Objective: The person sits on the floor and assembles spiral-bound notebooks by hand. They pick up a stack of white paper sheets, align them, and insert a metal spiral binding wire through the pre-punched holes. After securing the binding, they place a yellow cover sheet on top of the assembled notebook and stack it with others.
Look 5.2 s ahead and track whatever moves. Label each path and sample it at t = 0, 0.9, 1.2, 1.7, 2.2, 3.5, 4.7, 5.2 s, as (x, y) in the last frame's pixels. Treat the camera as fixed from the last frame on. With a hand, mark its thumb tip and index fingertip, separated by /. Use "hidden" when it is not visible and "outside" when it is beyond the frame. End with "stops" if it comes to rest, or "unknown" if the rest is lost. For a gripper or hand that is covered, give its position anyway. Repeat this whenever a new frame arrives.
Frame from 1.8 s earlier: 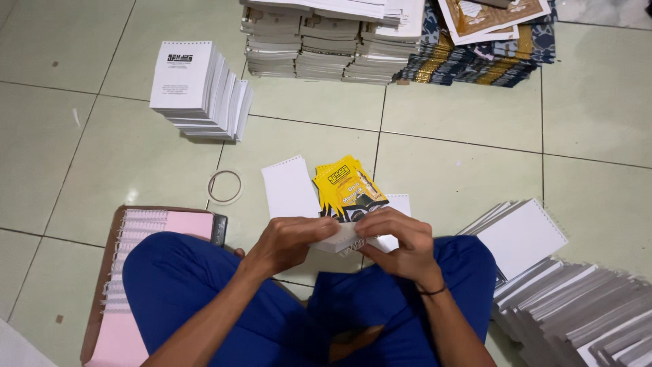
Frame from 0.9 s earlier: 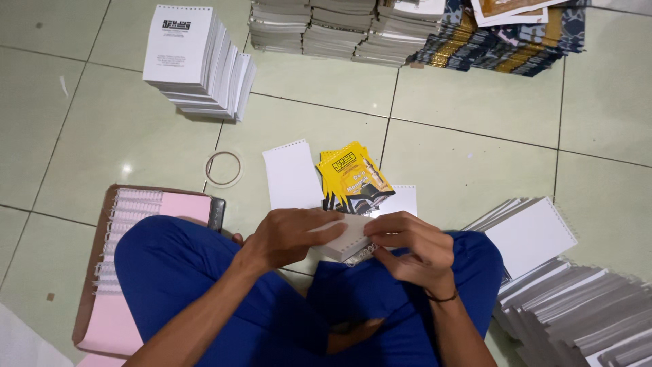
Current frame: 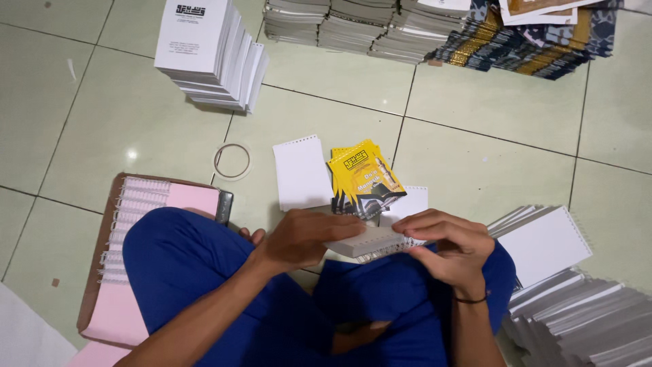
white spiral-bound notebook: (369, 241) (363, 248) (364, 247) (365, 245) (367, 244) (364, 238) (367, 221) (351, 232)
left hand: (339, 233)/(368, 233) (323, 235)/(354, 239) (320, 235)/(352, 237) (319, 231)/(354, 238) (321, 225)/(361, 235) (326, 231)/(367, 227) (344, 225)/(349, 207) (350, 211)/(343, 207)
right hand: (399, 244)/(407, 239) (406, 248)/(413, 246) (406, 242)/(414, 237) (402, 242)/(411, 242) (397, 248)/(414, 244) (387, 249)/(393, 248) (400, 226)/(400, 200) (369, 206)/(368, 191)

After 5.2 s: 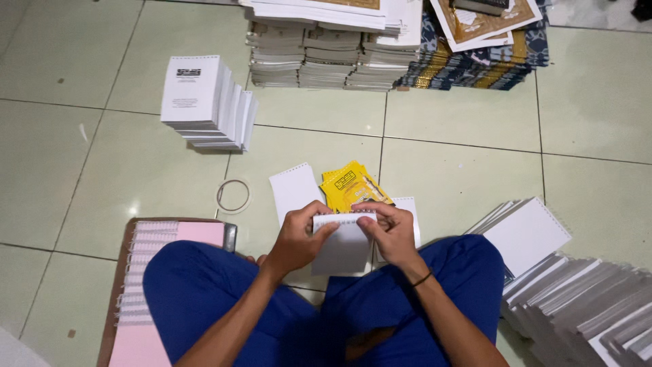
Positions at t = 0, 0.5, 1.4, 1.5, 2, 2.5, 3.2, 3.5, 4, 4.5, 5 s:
white spiral-bound notebook: (342, 243) (322, 274) (312, 286) (315, 287) (321, 289) (319, 285) (336, 266) (363, 262) (507, 298) (585, 236) (544, 232)
left hand: (338, 224)/(332, 221) (317, 221)/(316, 225) (307, 255)/(305, 246) (308, 252)/(308, 245) (311, 258)/(310, 248) (320, 255)/(312, 244) (325, 245)/(309, 225) (359, 241)/(353, 220) (472, 287)/(453, 252) (539, 230)/(541, 205) (526, 238)/(516, 216)
right hand: (355, 217)/(353, 204) (338, 221)/(338, 210) (323, 263)/(328, 268) (325, 264)/(330, 270) (335, 264)/(337, 266) (330, 269)/(337, 270) (350, 244)/(349, 240) (388, 238)/(383, 236) (498, 310)/(537, 283) (521, 249)/(587, 242) (487, 234)/(520, 235)

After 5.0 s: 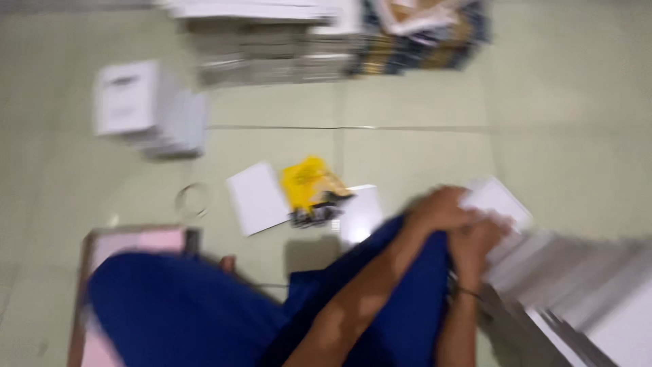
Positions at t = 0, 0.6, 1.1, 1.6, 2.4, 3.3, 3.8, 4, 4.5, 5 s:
stack of punched pages with printed logo: (127, 98) (127, 98) (127, 98) (122, 97) (130, 98) (138, 116) (264, 166) (272, 191) (256, 202) (256, 203)
left hand: (480, 215)/(472, 195) (189, 157)/(194, 141) outside/(3, 162) (13, 152)/(19, 149) (127, 150)/(121, 139) (89, 109)/(136, 116) (238, 177)/(232, 171) (262, 196)/(249, 182) (228, 188)/(237, 188) (229, 188)/(242, 180)
right hand: (444, 215)/(476, 212) (262, 183)/(251, 157) (134, 138)/(108, 127) (145, 150)/(105, 135) (147, 147)/(109, 116) (136, 148)/(121, 143) (274, 177)/(276, 155) (274, 201)/(281, 187) (267, 211)/(273, 190) (259, 206)/(269, 191)

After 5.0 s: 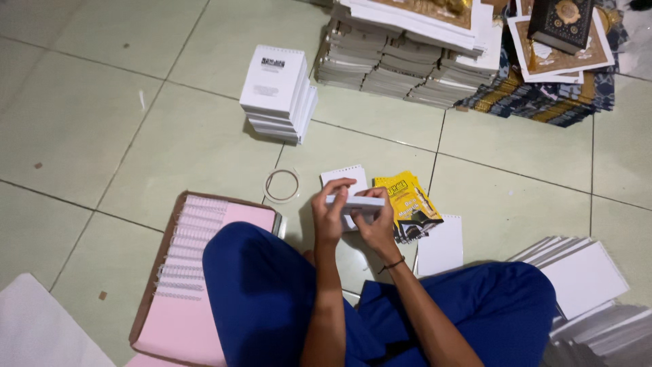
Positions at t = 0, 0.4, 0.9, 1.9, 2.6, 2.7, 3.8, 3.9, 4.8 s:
left hand: (345, 188)/(354, 182) (347, 191)/(355, 198) (357, 198)/(348, 192) (365, 200)/(353, 193) (350, 202)/(336, 195) stops
right hand: (351, 210)/(366, 198) (353, 215)/(360, 204) (357, 214)/(366, 197) (365, 205)/(369, 195) (418, 212)/(426, 206) (419, 213)/(427, 207) (407, 211)/(418, 213) (407, 211)/(417, 213) (426, 205)/(425, 204)

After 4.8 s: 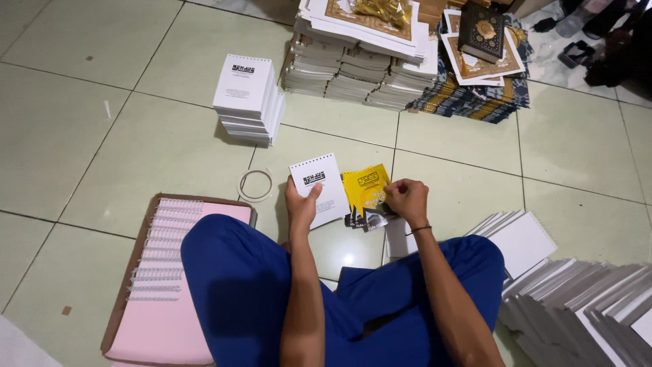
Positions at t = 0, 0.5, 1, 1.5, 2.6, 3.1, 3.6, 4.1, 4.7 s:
stack of punched pages with printed logo: (319, 191) (321, 191) (322, 195) (273, 187) (281, 189) (345, 195) (382, 192) stops
yellow cover sheet: (373, 196) (394, 191) (357, 194) (275, 180) (280, 183) (327, 178) (367, 184) hidden hidden
blank white cover sheet: hidden hidden hidden (317, 193) (360, 179) (354, 195) (385, 193) (383, 194) (385, 198)
left hand: (321, 186)/(310, 180) (324, 187)/(311, 180) (337, 189)/(328, 182) (278, 167)/(243, 174) (285, 174)/(260, 178) (338, 181)/(329, 172) (385, 194)/(374, 175) (378, 178)/(375, 179) (395, 197)/(382, 189)
right hand: (390, 190)/(389, 189) (410, 185)/(407, 196) (371, 187)/(374, 202) (334, 196)/(344, 192) (375, 185)/(372, 196) (350, 207)/(364, 199) (377, 196)/(392, 189) (377, 204)/(391, 189) (376, 203)/(383, 195)

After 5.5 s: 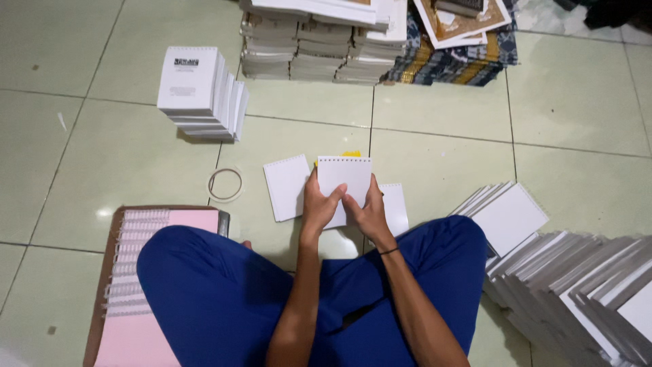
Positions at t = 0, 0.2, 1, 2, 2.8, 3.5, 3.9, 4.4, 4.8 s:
stack of punched pages with printed logo: (344, 191) (345, 192) (159, 257) outside (51, 298) (261, 182) stops
blank white cover sheet: (344, 191) (345, 193) (154, 261) outside (50, 299) (259, 182) stops
white spiral binding wire: hidden hidden hidden (126, 325) (289, 257) (315, 223) (316, 225) (331, 226) (336, 219)
left hand: (347, 187)/(334, 171) (347, 188)/(335, 170) (146, 264)/(105, 260) outside (79, 286)/(12, 287) (261, 178)/(242, 168) stops
right hand: (343, 193)/(352, 182) (341, 194)/(351, 183) (251, 250)/(239, 237) (136, 336)/(137, 329) (288, 263)/(285, 243) (319, 225)/(322, 220) (321, 226)/(321, 224) (336, 218)/(329, 218) (344, 212)/(335, 214)

